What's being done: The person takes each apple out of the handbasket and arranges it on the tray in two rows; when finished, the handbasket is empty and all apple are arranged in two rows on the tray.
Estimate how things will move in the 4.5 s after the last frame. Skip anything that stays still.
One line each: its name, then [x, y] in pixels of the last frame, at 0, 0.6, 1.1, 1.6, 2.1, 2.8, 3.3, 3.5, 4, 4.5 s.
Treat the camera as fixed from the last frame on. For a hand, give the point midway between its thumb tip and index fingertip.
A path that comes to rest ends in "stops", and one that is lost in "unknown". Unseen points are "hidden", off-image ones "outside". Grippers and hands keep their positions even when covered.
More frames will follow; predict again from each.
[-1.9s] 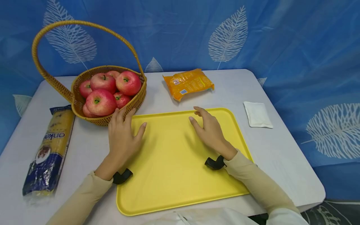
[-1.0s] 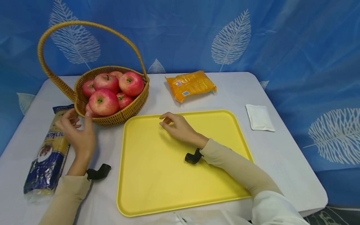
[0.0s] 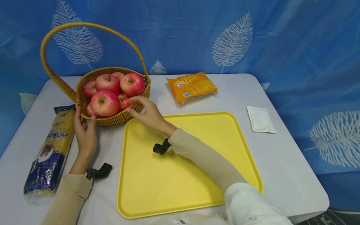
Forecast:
red apple: [105, 103] [105, 103] [103, 102] [103, 103] [105, 103] [108, 102] [110, 110] [117, 114] [136, 129] [135, 131]
right hand: [127, 106] [105, 98] [98, 96] [94, 102] [96, 104] [101, 101] [104, 109] [112, 116] [131, 128] [130, 131]

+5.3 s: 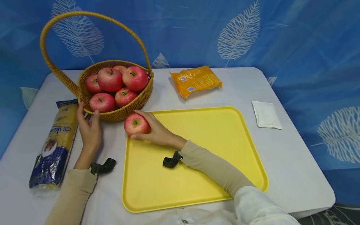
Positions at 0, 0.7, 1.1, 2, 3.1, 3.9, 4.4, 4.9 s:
right hand: [134, 123] [136, 124] [137, 125] [144, 113] [139, 72] [132, 75] stops

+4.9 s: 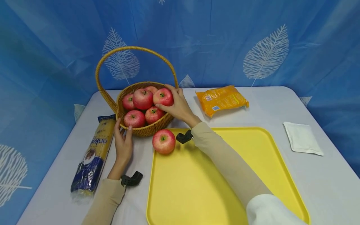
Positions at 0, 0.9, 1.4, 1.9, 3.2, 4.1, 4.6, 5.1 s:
red apple: [163, 98] [163, 99] [167, 98] [177, 101] [196, 134] [197, 138] stops
right hand: [161, 94] [158, 97] [162, 97] [174, 99] [193, 135] stops

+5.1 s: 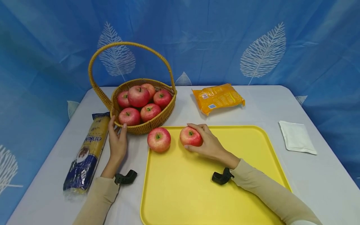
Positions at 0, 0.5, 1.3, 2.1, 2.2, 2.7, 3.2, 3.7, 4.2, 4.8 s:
right hand: [187, 136] [189, 133] [193, 125] [171, 112] [167, 110] [150, 102] [138, 95] [138, 91] [140, 89] [137, 88]

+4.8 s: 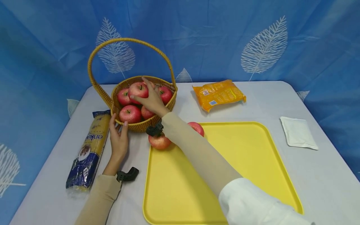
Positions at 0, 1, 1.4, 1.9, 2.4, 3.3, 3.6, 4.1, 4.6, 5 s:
red apple: [138, 92] [140, 92] [141, 92] [145, 93] [151, 97] [207, 113] [221, 127] [228, 136] stops
right hand: [137, 85] [136, 88] [137, 89] [140, 90] [148, 91] [206, 109] [220, 124] [226, 136] stops

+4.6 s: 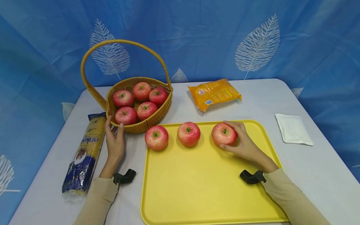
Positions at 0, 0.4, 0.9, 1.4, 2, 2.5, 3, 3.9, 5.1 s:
right hand: [224, 134] [224, 135] [229, 133] [215, 126] [163, 112] [139, 103] [139, 103] [142, 107] [142, 108]

